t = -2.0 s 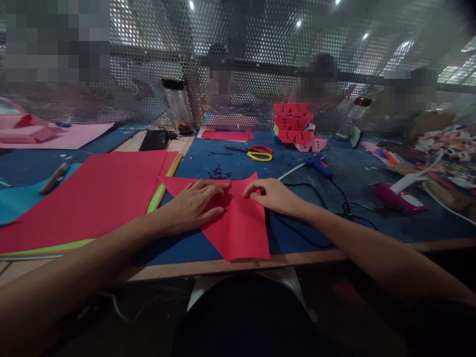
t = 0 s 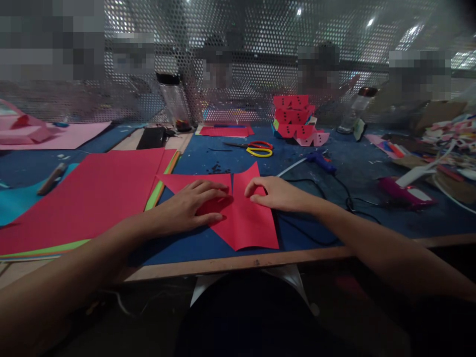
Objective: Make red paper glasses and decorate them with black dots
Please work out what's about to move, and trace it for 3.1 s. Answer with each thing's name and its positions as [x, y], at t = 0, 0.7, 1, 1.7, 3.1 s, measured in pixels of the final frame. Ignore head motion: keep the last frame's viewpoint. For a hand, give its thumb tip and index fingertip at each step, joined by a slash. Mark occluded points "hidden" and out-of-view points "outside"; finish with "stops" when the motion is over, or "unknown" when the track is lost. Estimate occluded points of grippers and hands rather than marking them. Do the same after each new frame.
left hand: [223, 218]/[233, 197] [223, 221]/[233, 199] [223, 221]/[233, 201] [221, 222]/[233, 207] [222, 226]/[236, 220]
right hand: [254, 198]/[247, 197] [253, 199]/[245, 196] [255, 200]/[247, 199] [258, 204]/[247, 204] [263, 213]/[247, 200]

